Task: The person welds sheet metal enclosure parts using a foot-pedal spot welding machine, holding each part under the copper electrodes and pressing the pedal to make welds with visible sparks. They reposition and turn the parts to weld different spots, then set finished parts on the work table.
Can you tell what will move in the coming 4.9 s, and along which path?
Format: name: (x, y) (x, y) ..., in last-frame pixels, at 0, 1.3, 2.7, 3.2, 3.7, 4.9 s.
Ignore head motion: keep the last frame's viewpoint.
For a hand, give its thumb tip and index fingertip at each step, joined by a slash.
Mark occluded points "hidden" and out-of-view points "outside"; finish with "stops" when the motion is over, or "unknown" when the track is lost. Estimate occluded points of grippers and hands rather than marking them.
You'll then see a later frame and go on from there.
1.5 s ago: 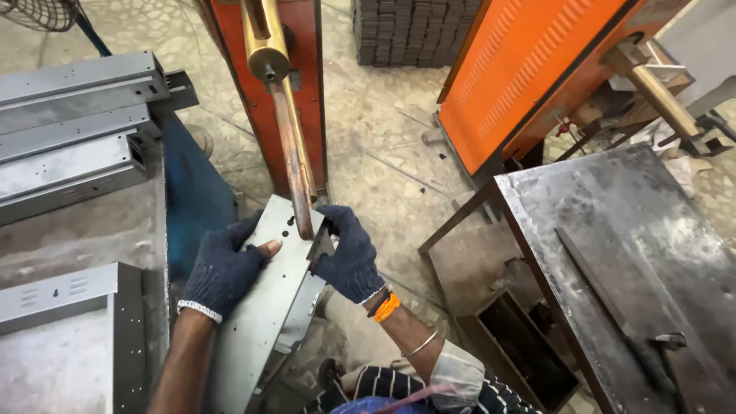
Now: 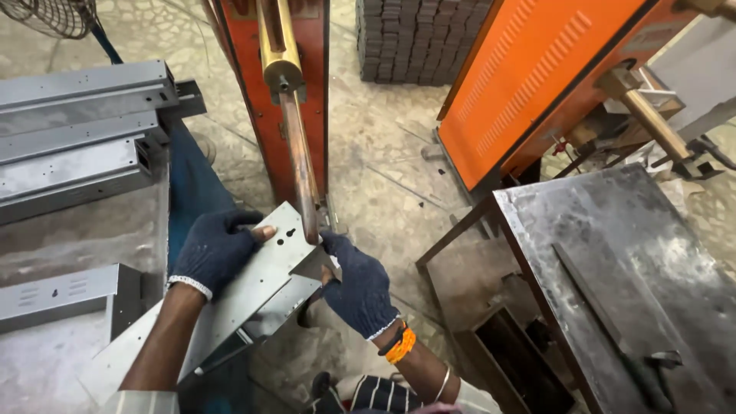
grey sheet metal enclosure frame: (236, 299) (317, 364) (582, 328) outside outside outside
small flat metal strip: (332, 265) (378, 287) (513, 182) (538, 171) (547, 153) (562, 184)
left hand: (271, 228)/(258, 217) (314, 288)/(300, 289) (516, 190)/(503, 184) (547, 179)/(541, 190) (559, 157)/(546, 175) (574, 186)/(561, 201)
right hand: (328, 270)/(324, 235) (385, 289)/(373, 274) (533, 311)/(567, 311) (654, 221)/(689, 211) (684, 193)/(708, 184) outside

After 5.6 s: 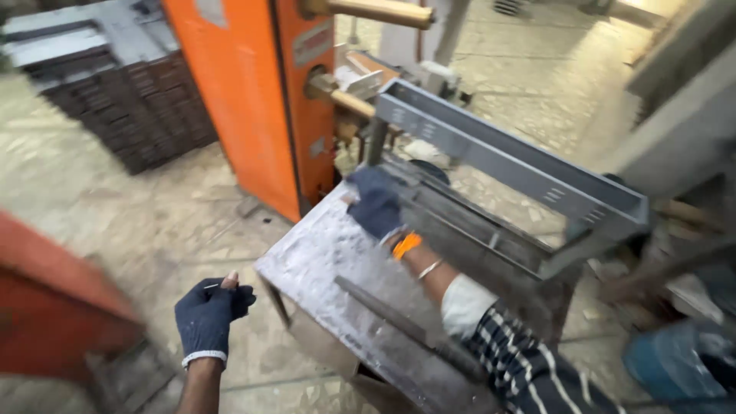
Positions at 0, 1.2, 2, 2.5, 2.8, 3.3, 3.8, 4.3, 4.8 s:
small flat metal strip: (213, 287) hidden hidden hidden outside outside (154, 390) (154, 368) (125, 397)
left hand: (232, 275)/(238, 282) outside outside outside outside outside/(109, 411) (191, 400)/(171, 363) (197, 384)/(178, 348) (185, 393)/(140, 374)
right hand: (344, 196)/(347, 180) outside outside outside outside outside outside/(230, 379) (228, 389)/(232, 358) outside/(184, 352)

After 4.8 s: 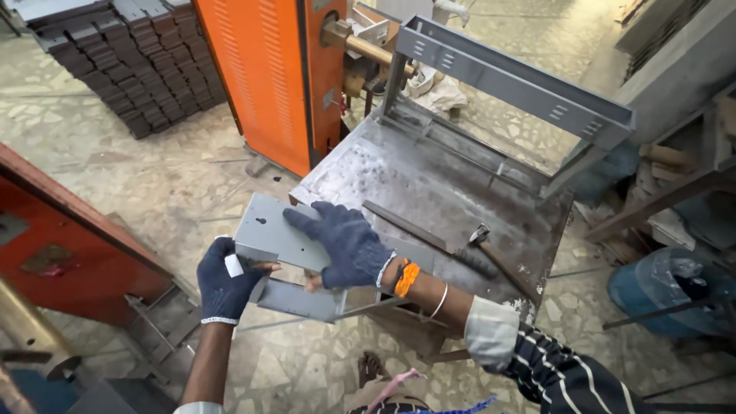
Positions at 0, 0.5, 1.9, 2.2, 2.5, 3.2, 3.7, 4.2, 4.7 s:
grey sheet metal enclosure frame: (333, 265) (317, 279) (307, 310) (302, 315) (288, 331) outside outside outside outside
small flat metal strip: (233, 266) (225, 280) (217, 289) (216, 291) (205, 308) outside outside hidden hidden
left hand: (279, 264)/(241, 251) (268, 272)/(229, 261) (222, 296)/(211, 288) (218, 296)/(209, 288) (208, 309)/(197, 302) (130, 413)/(93, 408) outside outside outside
right hand: (313, 297)/(291, 214) (306, 286)/(284, 221) (306, 298)/(284, 240) (307, 301)/(281, 244) (300, 312)/(269, 255) (242, 403)/(191, 350) outside outside outside

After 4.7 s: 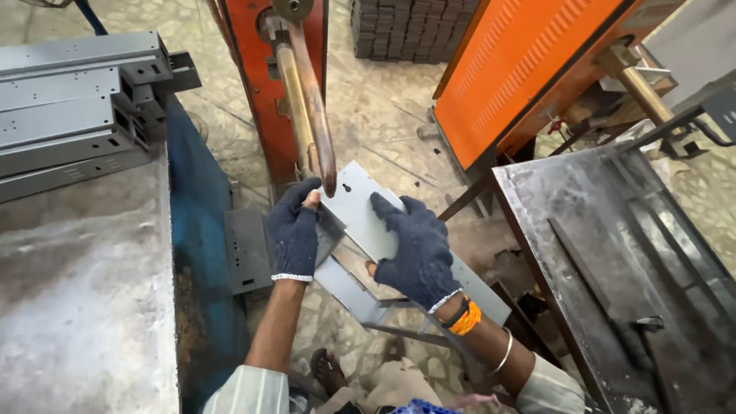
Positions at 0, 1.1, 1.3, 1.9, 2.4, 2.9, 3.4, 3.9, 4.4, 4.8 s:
grey sheet metal enclosure frame: (397, 262) (405, 259) (405, 254) (404, 248) (402, 250) (405, 255) (405, 251) (394, 246) (403, 236) (417, 218)
left hand: (315, 193)/(317, 183) (346, 209)/(312, 190) (351, 207)/(312, 187) (338, 202)/(310, 187) (353, 205)/(317, 185) (350, 204)/(317, 184) (349, 202)/(316, 185) (342, 197)/(304, 180) (349, 223)/(313, 186) (360, 219)/(319, 196)
right hand: (371, 266)/(377, 197) (374, 264)/(375, 192) (372, 263)/(374, 192) (373, 256)/(373, 188) (371, 255)/(376, 188) (371, 257)/(378, 190) (370, 261)/(375, 194) (361, 250)/(365, 183) (375, 245)/(371, 181) (392, 237)/(373, 181)

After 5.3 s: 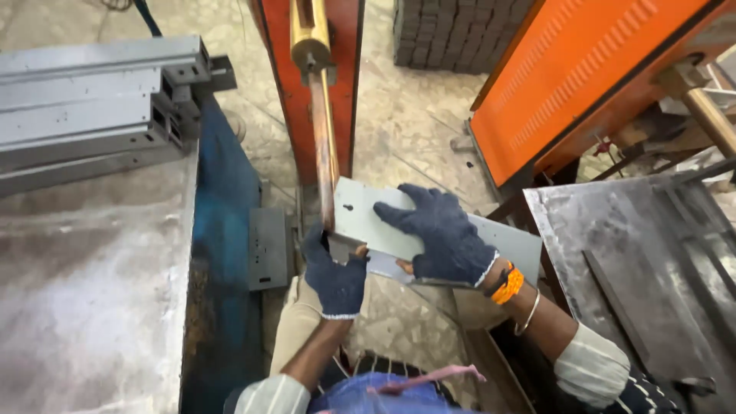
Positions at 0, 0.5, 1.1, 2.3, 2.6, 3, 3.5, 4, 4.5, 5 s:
grey sheet metal enclosure frame: (425, 239) (418, 271) (375, 298) (400, 355) (378, 326) (385, 332) (284, 338) (310, 334) (286, 333) (314, 324)
small flat metal strip: hidden hidden hidden (305, 278) (284, 249) (306, 250) (388, 276) (344, 259) (320, 265) (298, 270)
left hand: (366, 246)/(322, 227) (375, 252)/(328, 221) (354, 261)/(333, 219) (292, 273)/(295, 279) (268, 261)/(276, 271) (289, 267)/(296, 272) (367, 308)/(364, 294) (326, 299)/(320, 278) (338, 324)/(338, 292) (215, 275)/(224, 280)
right hand: (403, 267)/(377, 211) (393, 291)/(388, 228) (356, 284)/(391, 202) (353, 340)/(382, 256) (405, 367)/(467, 255) (497, 361)/(537, 247) (373, 342)/(371, 311) (371, 336)/(384, 312) (345, 322)/(348, 309) (387, 323)/(414, 311)

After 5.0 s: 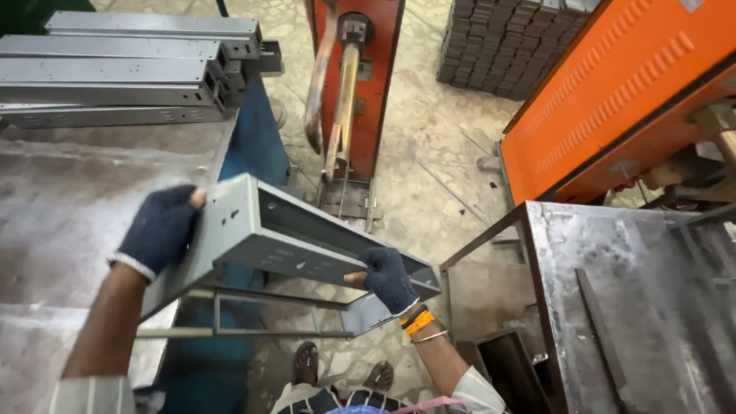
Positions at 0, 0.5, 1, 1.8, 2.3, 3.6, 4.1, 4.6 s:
grey sheet metal enclosure frame: (276, 259) (272, 296) (270, 282) (277, 225) (260, 227) (273, 226) (271, 227) (267, 225)
small flat metal strip: (270, 206) (251, 208) (268, 199) (273, 140) (266, 165) (351, 162) hidden hidden
left hand: (196, 189)/(205, 199) (230, 221)/(245, 231) (244, 207)/(253, 213) (257, 150)/(264, 158) (253, 177)/(268, 186) (295, 180)/(281, 151) (291, 181)/(277, 153) (289, 180)/(277, 154)
right hand: (346, 279)/(374, 275) (361, 283)/(360, 267) (321, 256)/(342, 218) (312, 208)/(342, 156) (305, 203)/(341, 165) (352, 161)/(350, 154) (341, 147)/(330, 145) (302, 199)/(328, 145)

